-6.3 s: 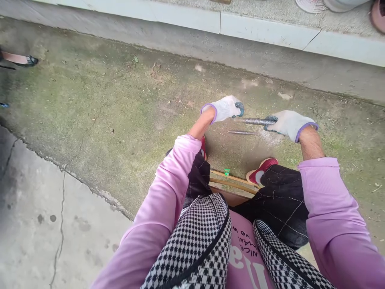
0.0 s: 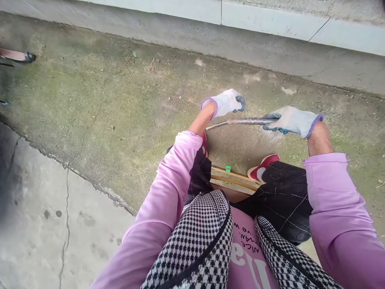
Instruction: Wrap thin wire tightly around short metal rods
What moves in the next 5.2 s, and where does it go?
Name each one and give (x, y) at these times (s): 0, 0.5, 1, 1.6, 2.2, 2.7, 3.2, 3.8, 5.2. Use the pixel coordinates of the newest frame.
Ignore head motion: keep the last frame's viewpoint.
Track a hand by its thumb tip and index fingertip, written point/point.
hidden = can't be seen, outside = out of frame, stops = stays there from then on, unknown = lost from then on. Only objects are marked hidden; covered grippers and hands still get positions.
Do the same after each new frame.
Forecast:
thick wire-wrapped rod: (254, 121) (260, 85) (262, 108) (264, 83) (255, 120) (259, 119) (252, 125) (294, 60) (283, 64)
thin short rod with wire: (218, 125) (221, 123) (223, 121) (228, 120) (227, 121) (226, 120) (224, 119) (234, 120) (236, 121)
right hand: (263, 130)/(263, 128) (262, 109)/(270, 102) (270, 117)/(272, 119) (265, 107)/(272, 100) (266, 130)/(265, 127) (260, 126)/(265, 128) (262, 136)/(263, 131) (277, 94)/(281, 86) (275, 94)/(278, 87)

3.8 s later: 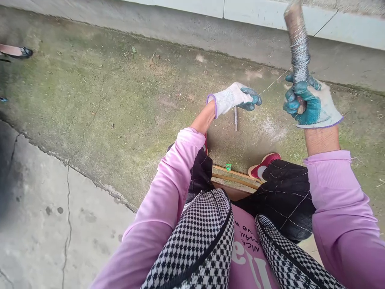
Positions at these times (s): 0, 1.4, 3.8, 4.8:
thick wire-wrapped rod: (300, 55) (287, 59) (259, 121) (278, 72)
thin short rod with wire: (236, 117) (238, 119) (233, 116) (228, 123)
left hand: (262, 105)/(258, 106) (264, 100)/(263, 102) (259, 103)/(249, 105) (257, 110)/(256, 110)
right hand: (281, 91)/(284, 82) (278, 91)/(281, 84) (268, 130)/(268, 128) (274, 96)/(279, 93)

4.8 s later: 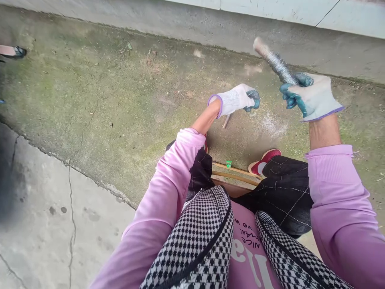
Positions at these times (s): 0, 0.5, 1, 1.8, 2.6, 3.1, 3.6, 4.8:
thick wire-wrapped rod: (279, 66) (255, 115) (264, 96) (265, 85) (265, 73) (256, 117) (261, 92) (254, 120)
thin short rod with wire: (227, 120) (226, 119) (224, 118) (221, 118) hidden hidden (220, 124) (220, 119)
right hand: (274, 91)/(279, 87) (266, 127)/(266, 120) (270, 107)/(273, 107) (272, 100)/(272, 99) (266, 97)/(271, 93) (268, 126)/(267, 120) (264, 105)/(269, 106) (266, 128)/(265, 123)

